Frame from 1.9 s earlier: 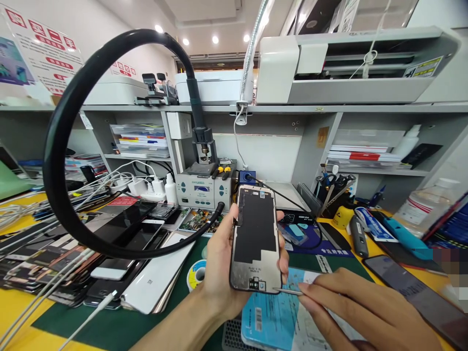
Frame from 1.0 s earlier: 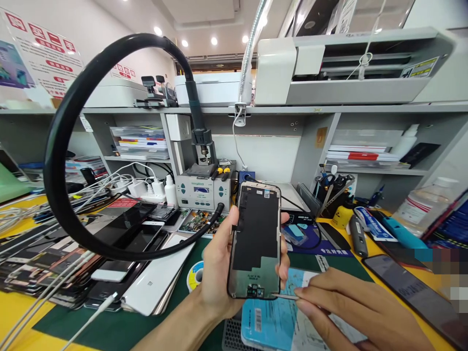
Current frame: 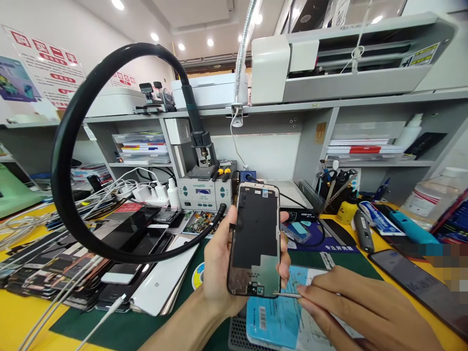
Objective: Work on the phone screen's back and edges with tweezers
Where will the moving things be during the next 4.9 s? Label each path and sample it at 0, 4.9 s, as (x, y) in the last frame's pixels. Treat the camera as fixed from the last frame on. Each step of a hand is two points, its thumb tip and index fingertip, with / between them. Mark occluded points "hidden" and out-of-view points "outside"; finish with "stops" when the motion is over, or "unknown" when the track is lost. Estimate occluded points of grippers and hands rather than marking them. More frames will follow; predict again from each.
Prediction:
right hand: (315, 302)/(301, 301) (325, 297)/(303, 298)

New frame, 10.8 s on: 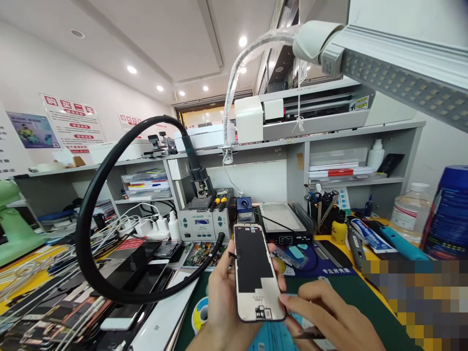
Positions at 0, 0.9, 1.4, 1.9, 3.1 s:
phone screen assembly: (257, 271) (269, 268) (272, 270) (282, 250) (303, 302)
metal tweezers: hidden (342, 316) (340, 315) (366, 272) (338, 273)
left hand: (236, 239)/(275, 242) (251, 246)/(275, 263) (250, 244)/(276, 262) (254, 244)/(293, 277) (292, 306)/(298, 267)

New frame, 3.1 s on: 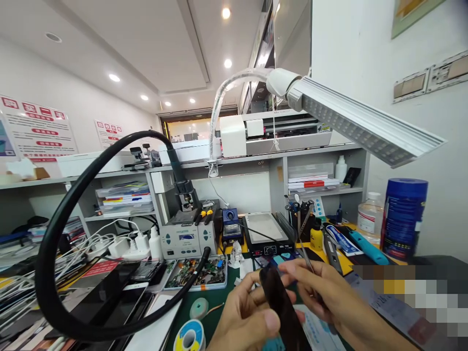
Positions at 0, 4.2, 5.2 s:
phone screen assembly: (284, 310) (246, 275) (254, 284)
metal tweezers: (313, 278) hidden (345, 289)
left hand: (272, 314)/(278, 275) (248, 289)/(243, 252) (259, 298)/(245, 251)

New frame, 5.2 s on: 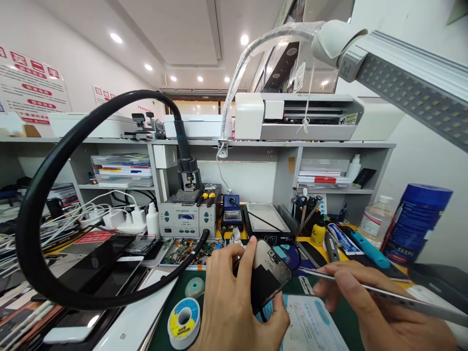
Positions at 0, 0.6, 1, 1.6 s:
phone screen assembly: (263, 273) (269, 281) (270, 298) (288, 307)
metal tweezers: (373, 291) (344, 304) (344, 276) (354, 273)
left hand: (266, 287)/(257, 238) (269, 289)/(260, 243) (258, 258)/(262, 247) (266, 268)/(318, 310)
right hand: (335, 274)/(324, 276) (292, 277)/(288, 266) (304, 263)/(297, 254) (313, 257)/(306, 251)

